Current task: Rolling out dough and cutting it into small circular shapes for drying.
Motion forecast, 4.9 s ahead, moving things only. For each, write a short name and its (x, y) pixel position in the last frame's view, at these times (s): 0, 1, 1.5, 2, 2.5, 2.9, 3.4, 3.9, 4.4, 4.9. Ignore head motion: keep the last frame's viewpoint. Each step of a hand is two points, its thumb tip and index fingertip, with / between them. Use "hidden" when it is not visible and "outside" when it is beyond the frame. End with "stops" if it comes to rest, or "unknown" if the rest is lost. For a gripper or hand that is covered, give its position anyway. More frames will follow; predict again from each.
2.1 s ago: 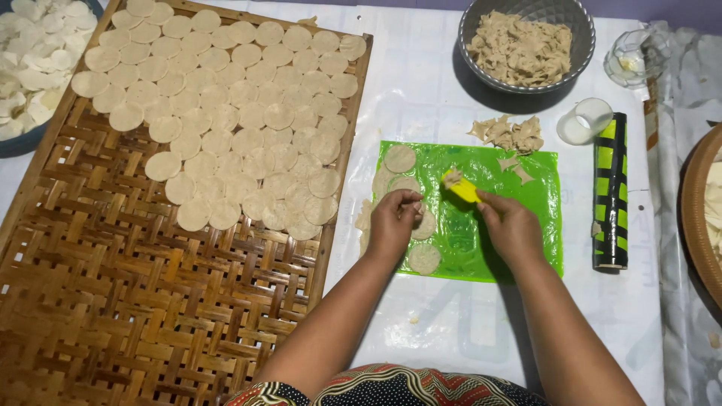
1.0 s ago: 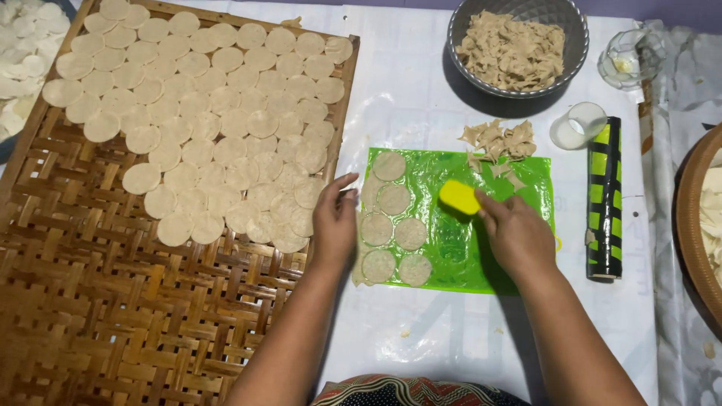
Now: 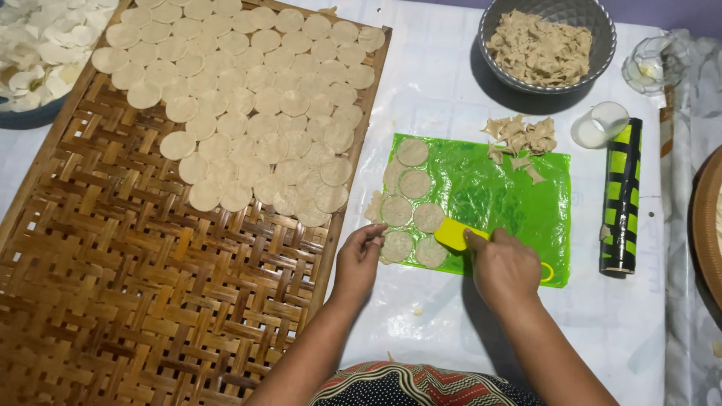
yellow plastic spatula: (456, 235) (430, 238) (436, 245) (443, 248) (457, 236) (485, 256) (469, 267) (466, 263) stops
round dough cutout: (429, 218) (406, 228) (230, 197) (176, 167) stops
round dough cutout: (431, 251) (431, 251) (431, 251) (431, 251) (431, 251) (431, 251) (431, 251) (440, 250) (369, 232) (188, 198)
left hand: (377, 242)/(382, 230) (389, 235)/(382, 225) (243, 201)/(227, 172) (159, 167)/(152, 145) (162, 173)/(152, 162) (148, 173)/(137, 158) (225, 178)/(214, 165) (440, 265)/(433, 252) (368, 227)/(365, 222) (181, 196)/(179, 187)
right hand: (479, 248)/(464, 240) (452, 260)/(445, 241) (462, 269)/(456, 248) (466, 271)/(463, 252) (479, 261)/(478, 244) (508, 277)/(507, 260) (489, 284)/(492, 271) (489, 280)/(491, 271) (496, 281)/(495, 267) (496, 277)/(495, 266)

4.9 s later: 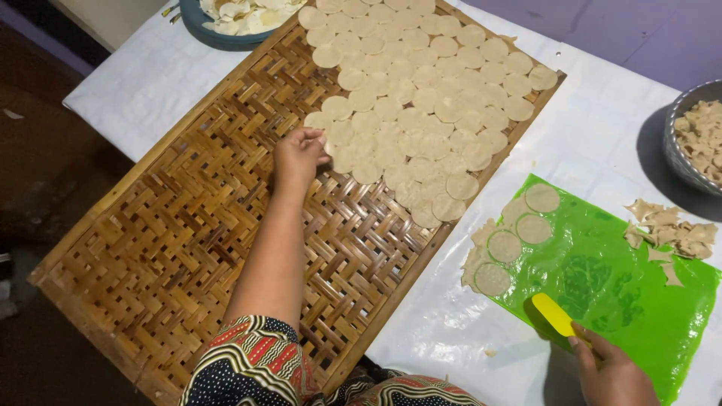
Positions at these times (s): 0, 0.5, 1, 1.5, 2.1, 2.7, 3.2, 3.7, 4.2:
yellow plastic spatula: (554, 315) (565, 320) (555, 264) (556, 250) (571, 274) (570, 279) (567, 253) (567, 218) (582, 219)
round dough cutout: (534, 228) (534, 228) (534, 228) (541, 229) (410, 151) (299, 137) (295, 134) stops
round dough cutout: (541, 197) (541, 197) (541, 197) (541, 197) (541, 197) (541, 197) (541, 197) (549, 196) (512, 140)
left hand: (320, 144)/(321, 136) (309, 144)/(310, 140) (318, 125)/(306, 114) (535, 253)/(534, 226) (415, 145)/(414, 138) (293, 129)/(291, 127) (316, 122)/(309, 105) (539, 220)/(540, 189) (510, 147)/(504, 143)
right hand: (579, 346)/(581, 334) (590, 352)/(592, 338) (570, 288)/(572, 277) (577, 268)/(573, 264) (591, 300)/(594, 291) (590, 308)/(594, 298) (585, 279)/(591, 268) (585, 230)/(587, 235) (598, 242)/(598, 236)

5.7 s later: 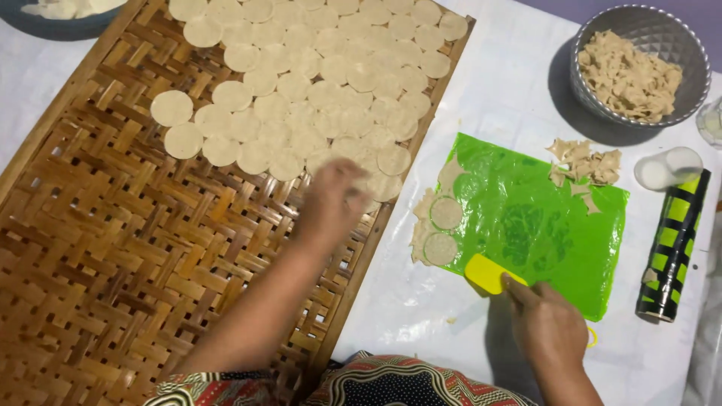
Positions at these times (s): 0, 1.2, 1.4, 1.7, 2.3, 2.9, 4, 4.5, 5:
yellow plastic spatula: (489, 274) (495, 262) (486, 260) (484, 256) (481, 242) (492, 226) (488, 229) (467, 203) (461, 209)
round dough cutout: (440, 248) (225, 151) (174, 109) (195, 100) (207, 99) stops
round dough cutout: (446, 212) (446, 212) (446, 212) (446, 212) (446, 212) (428, 208) (217, 78) stops
ragged strip of dough trimming: (425, 206) (425, 206) (425, 206) (425, 206) (425, 206) (425, 206) (425, 206) (431, 199) (438, 196)
left hand: (366, 196)/(367, 178) (221, 141)/(221, 135) (168, 102)/(166, 96) (179, 91)/(185, 93) (344, 158)/(345, 135) (437, 210)/(431, 209) (193, 67)/(201, 64) (413, 226)/(412, 192) (431, 212)/(428, 207)
right hand: (513, 296)/(512, 283) (523, 278)/(525, 267) (516, 277)/(519, 265) (517, 275)/(520, 263) (506, 264)/(509, 255) (512, 250)/(513, 238) (522, 256)/(525, 244) (491, 224)/(495, 218) (479, 228)/(468, 216)

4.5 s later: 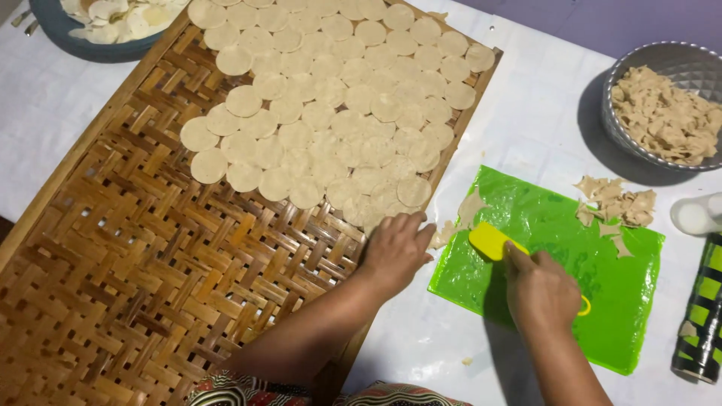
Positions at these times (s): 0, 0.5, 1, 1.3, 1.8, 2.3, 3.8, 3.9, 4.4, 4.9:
yellow plastic spatula: (491, 241) (482, 246) (606, 256) (690, 225) (684, 202) (642, 263) outside stops
green and black striped rolling pin: (704, 310) (704, 310) (704, 310) (704, 310) (704, 310) (704, 310) outside outside (573, 236) (564, 255)
clump of dough scraps: (616, 203) (616, 203) (616, 203) (616, 203) (577, 201) (563, 256) (586, 234) stops
ragged strip of dough trimming: (449, 229) (457, 227) (515, 235) (523, 235) (533, 237) hidden hidden hidden hidden hidden
left hand: (430, 256)/(430, 221) (449, 243)/(446, 238) (491, 238)/(497, 229) (511, 226)/(517, 216) (529, 207)/(534, 178) (530, 262)/(550, 249) (552, 174)/(561, 158) (544, 176)/(549, 152) (563, 200)/(554, 174) (535, 240)/(531, 205)
right hand: (511, 257)/(515, 251) (497, 260)/(486, 247) (593, 287)/(613, 260) (653, 255)/(686, 236) (635, 233)/(660, 210) (602, 302)/(612, 269) (701, 325)/outside (698, 350)/outside (596, 241)/(610, 218) (581, 264)/(618, 241)

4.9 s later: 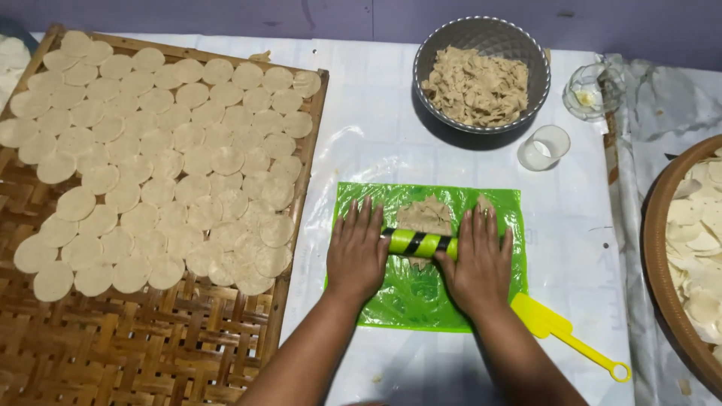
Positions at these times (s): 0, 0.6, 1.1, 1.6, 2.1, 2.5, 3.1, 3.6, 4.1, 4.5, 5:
green and black striped rolling pin: (420, 244) (410, 246) (407, 262) (416, 246) (414, 235) (410, 234) (419, 249) (424, 217) (415, 231) (413, 253) (419, 242)
clump of dough scraps: (424, 222) (421, 219) (412, 228) (420, 233) (432, 227) (436, 242) (426, 233) (416, 262) stops
left hand: (389, 238)/(379, 206) (383, 262)/(386, 233) (366, 272)/(381, 248) (385, 245)/(393, 224) (422, 225)/(424, 198) (438, 236)/(437, 226) (416, 232)/(410, 228) (397, 187)/(388, 157) (381, 194)/(368, 160) (385, 228)/(372, 201) (389, 215)/(380, 191)
right hand: (436, 248)/(467, 215) (443, 226)/(443, 207) (427, 227)/(437, 223) (456, 225)/(465, 231) (477, 196)/(466, 203) (474, 209)/(469, 211) (454, 273)/(448, 239) (447, 189)/(468, 170) (442, 197)/(466, 175) (440, 221)/(463, 194) (446, 211)/(465, 197)

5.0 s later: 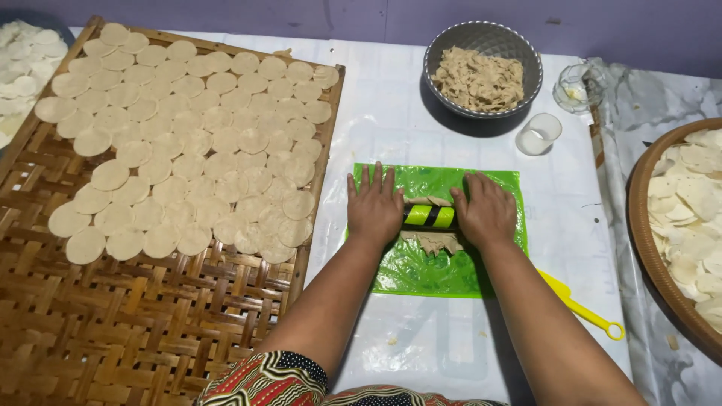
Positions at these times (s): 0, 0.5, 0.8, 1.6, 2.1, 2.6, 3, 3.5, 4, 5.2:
green and black striped rolling pin: (428, 215) (421, 192) (426, 198) (422, 208) (428, 221) (428, 251) (426, 276) (422, 211) (427, 184) (428, 198)
left hand: (401, 189)/(390, 170) (385, 146)/(371, 131) (397, 156)/(391, 139) (389, 177)/(382, 152) (395, 172)/(377, 148) (401, 241)/(392, 212) (386, 283)/(388, 254) (396, 191)/(386, 170) (394, 168)/(387, 141) (396, 181)/(391, 170)
right hand: (452, 187)/(467, 178) (433, 205)/(454, 183) (455, 223)/(458, 190) (442, 177)/(457, 156) (463, 163)/(480, 146) (459, 236)/(467, 210) (469, 298)/(472, 269) (447, 198)/(466, 182) (461, 182)/(474, 168) (440, 209)/(461, 180)

